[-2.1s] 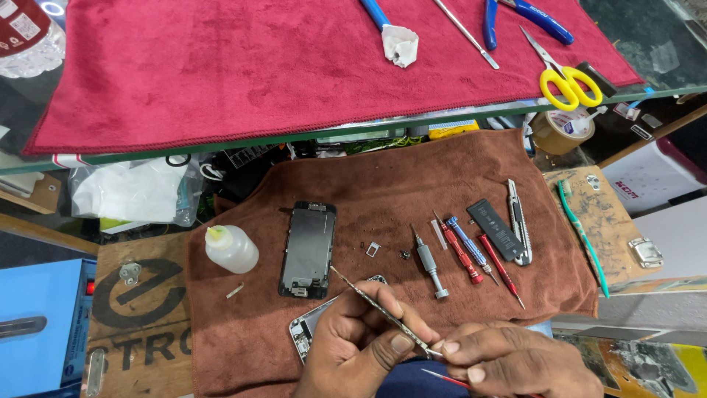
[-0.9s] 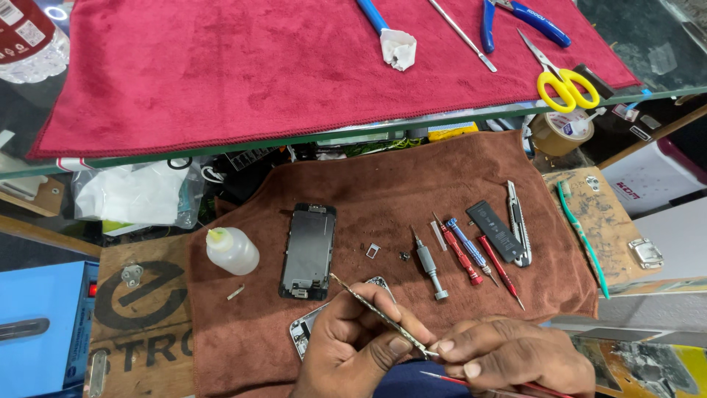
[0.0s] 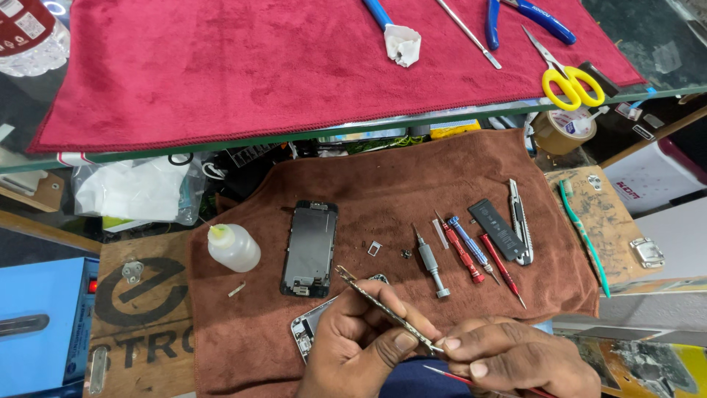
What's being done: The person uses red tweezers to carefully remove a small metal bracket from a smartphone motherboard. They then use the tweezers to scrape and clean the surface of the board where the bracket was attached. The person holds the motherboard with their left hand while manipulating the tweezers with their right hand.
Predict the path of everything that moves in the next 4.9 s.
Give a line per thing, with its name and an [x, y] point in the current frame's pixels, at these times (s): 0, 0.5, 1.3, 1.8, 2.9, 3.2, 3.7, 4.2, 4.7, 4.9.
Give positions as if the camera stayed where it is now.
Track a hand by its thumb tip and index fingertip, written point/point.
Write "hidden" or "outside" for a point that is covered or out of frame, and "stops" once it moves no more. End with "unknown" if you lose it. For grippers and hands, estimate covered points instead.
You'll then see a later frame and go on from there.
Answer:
smartphone motherboard: [389, 313] [388, 315] [389, 311] [388, 312] [376, 333] [394, 342] [395, 349] [376, 316] [365, 294] [379, 309]
red tweezers: [514, 389] [521, 388] [465, 381] [466, 382] [549, 369] [525, 374] [510, 375] [513, 382] [499, 371] [496, 375]
left hand: [410, 330]/[402, 308] [412, 332]/[404, 317] [406, 327]/[394, 301] [409, 329]/[395, 306] [403, 331]/[378, 327] [420, 334]/[396, 335] [423, 339]/[399, 340] [403, 322]/[388, 315] [371, 298]/[394, 300] [396, 325]/[407, 301]
right hand: [484, 389]/[481, 369] [489, 396]/[477, 373] [472, 384]/[474, 369] [472, 389]/[474, 369] [479, 341]/[471, 328] [449, 335]/[461, 316] [445, 337]/[458, 329] [465, 342]/[462, 333] [477, 368]/[479, 341] [460, 353]/[476, 340]

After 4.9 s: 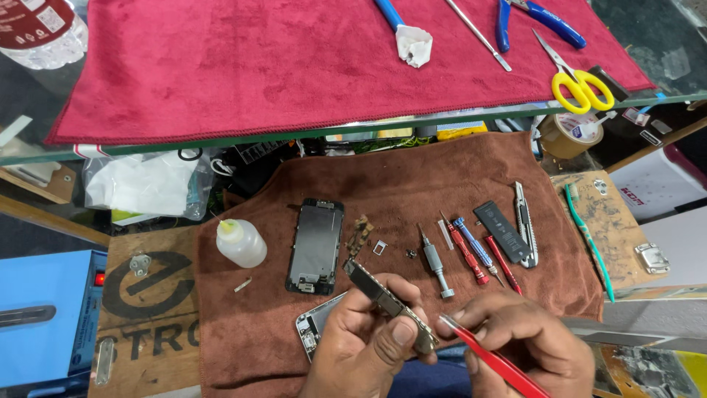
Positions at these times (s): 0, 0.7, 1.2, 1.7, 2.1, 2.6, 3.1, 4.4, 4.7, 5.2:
smartphone motherboard: [387, 301] [390, 315] [391, 317] [402, 322] [402, 322] [402, 322] [401, 322] [416, 316] stops
red tweezers: [503, 368] [469, 391] [471, 391] [450, 380] [448, 384] [448, 389] [450, 378] [507, 395] [550, 378] [537, 361]
left hand: [404, 317]/[414, 294] [410, 335]/[415, 318] [414, 338]/[417, 325] [418, 348]/[427, 338] [416, 350]/[427, 341] [420, 349]/[429, 348] [410, 347]/[429, 321] [426, 354]/[430, 325] [427, 350]/[429, 326] [421, 348]/[432, 335]
right hand: [466, 346]/[483, 334] outside/[506, 388] outside outside/[467, 378] outside/[471, 379] outside/[471, 391] [512, 390]/[475, 371] [473, 397]/[448, 386] [522, 383]/[486, 375] [481, 370]/[495, 360]

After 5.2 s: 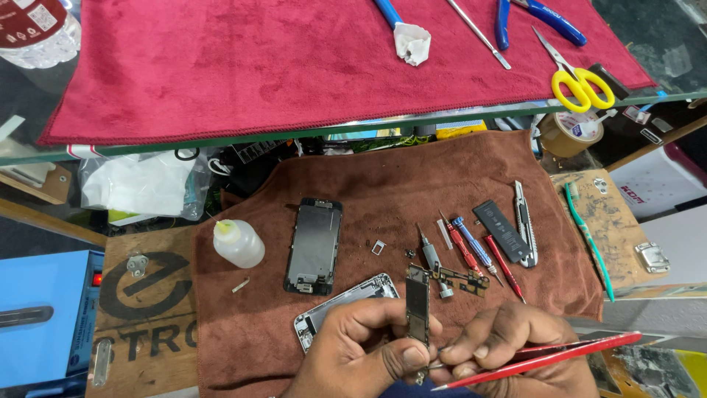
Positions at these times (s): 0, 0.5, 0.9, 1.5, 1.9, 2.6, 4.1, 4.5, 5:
smartphone motherboard: [418, 314] [415, 314] [416, 313] [403, 310] [410, 312] [423, 313] [365, 317] [363, 295] [376, 306]
red tweezers: [538, 359] [532, 360] [521, 358] [511, 388] [512, 388] [535, 379] [531, 373] [512, 366] [507, 374]
left hand: [422, 347]/[432, 333] [417, 341]/[430, 330] [420, 338]/[435, 329] [413, 333]/[425, 321] [416, 337]/[434, 311] [423, 344]/[441, 329] [400, 327]/[383, 304] [374, 292]/[380, 281] [395, 316]/[392, 297]
right hand: [481, 368]/[495, 358] [476, 373]/[492, 357] [477, 373]/[490, 352] [526, 391]/[513, 375] [522, 380]/[505, 368] [536, 392]/[503, 377] [504, 352]/[486, 337] [493, 363]/[488, 335] [485, 379]/[480, 352]

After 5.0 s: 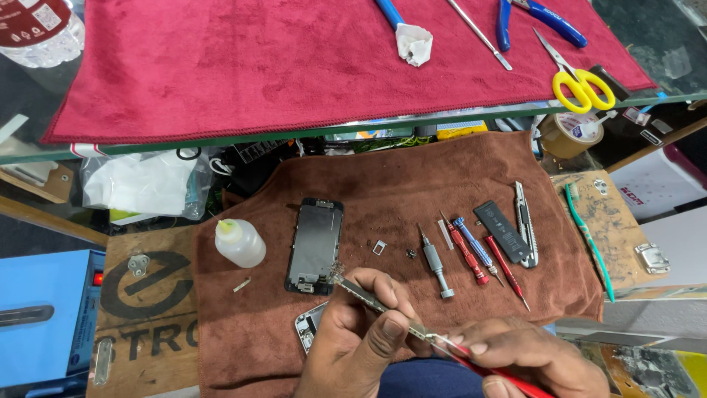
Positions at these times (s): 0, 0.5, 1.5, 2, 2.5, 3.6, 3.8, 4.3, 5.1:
smartphone motherboard: [378, 305] [378, 340] [379, 349] [372, 357] [416, 367] [436, 375] [437, 374] [433, 373] [383, 373]
red tweezers: [508, 374] [508, 376] [503, 369] [489, 368] [469, 360] [482, 373] [484, 371] [481, 373] [589, 368]
left hand: [396, 315]/[394, 296] [426, 349]/[415, 331] [441, 336]/[437, 325] [431, 332]/[415, 324] [439, 355]/[422, 338] [458, 363]/[434, 354] [459, 369]/[434, 356] [455, 370]/[431, 353] [442, 366]/[438, 350]
right hand: [486, 379]/[481, 351] [480, 371]/[482, 355] [475, 380]/[474, 362] [473, 361]/[475, 337] [489, 370]/[469, 344] [496, 380]/[481, 347] outside/[488, 363] outside/[481, 373] [520, 373]/[525, 360]

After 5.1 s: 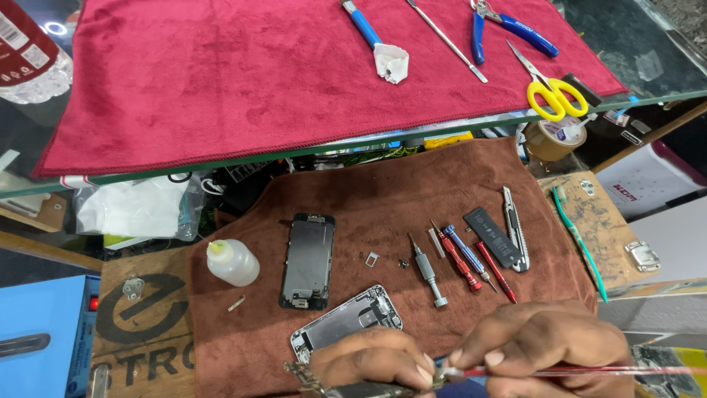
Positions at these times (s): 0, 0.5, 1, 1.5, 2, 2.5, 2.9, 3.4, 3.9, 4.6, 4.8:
smartphone motherboard: [367, 389] [364, 361] [363, 342] [362, 342] [367, 345] [370, 349] [368, 360] [368, 361] [365, 363] [361, 367] [363, 369]
red tweezers: [563, 371] [504, 387] [499, 381] [503, 385] [488, 384] [488, 383] [484, 392] stops
left hand: [424, 378]/[420, 362] [407, 369]/[397, 350] [396, 355]/[391, 336] [400, 350]/[394, 344] [405, 359]/[400, 348] [402, 363]/[402, 348] [414, 368]/[403, 352] [409, 368]/[396, 352] [406, 370]/[392, 353] [405, 373]/[394, 355] [404, 376]/[392, 357]
right hand: [500, 381]/[503, 367] [524, 383]/[522, 367] [476, 377]/[493, 365] [470, 383]/[485, 367] outside/[500, 384] [488, 397]/[497, 373] [516, 386]/[488, 383] [503, 382]/[473, 378] [498, 391]/[465, 388] [507, 387]/[478, 381] outside/[502, 390]

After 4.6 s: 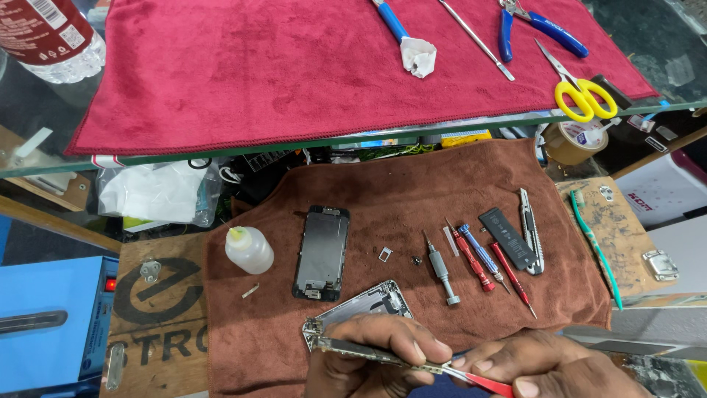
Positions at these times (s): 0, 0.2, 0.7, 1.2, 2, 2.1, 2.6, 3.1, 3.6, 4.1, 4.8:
smartphone motherboard: [379, 355] [381, 357] [383, 350] [385, 346] [382, 343] [382, 343] [391, 347] [392, 344] [395, 353] [394, 345] [387, 350]
red tweezers: [497, 387] [497, 389] [496, 382] [490, 374] [541, 378] [552, 363] [522, 386] [492, 387] [574, 370] [546, 385] [566, 363]
left hand: [423, 363]/[412, 345] [422, 366]/[410, 347] [424, 355]/[412, 342] [423, 355]/[414, 341] [425, 349]/[417, 337] [424, 352]/[417, 337] [427, 357]/[421, 341] [426, 358]/[420, 347] [435, 366]/[427, 349] [424, 354]/[418, 341] [433, 360]/[420, 341]
right hand: [523, 384]/[494, 376] [539, 397]/[520, 387] outside/[504, 371] outside/[521, 369] [535, 388]/[530, 351] [523, 391]/[522, 350] outside/[506, 377] outside/[519, 387] [522, 344]/[524, 343] [522, 376]/[527, 361] [522, 352]/[522, 348]

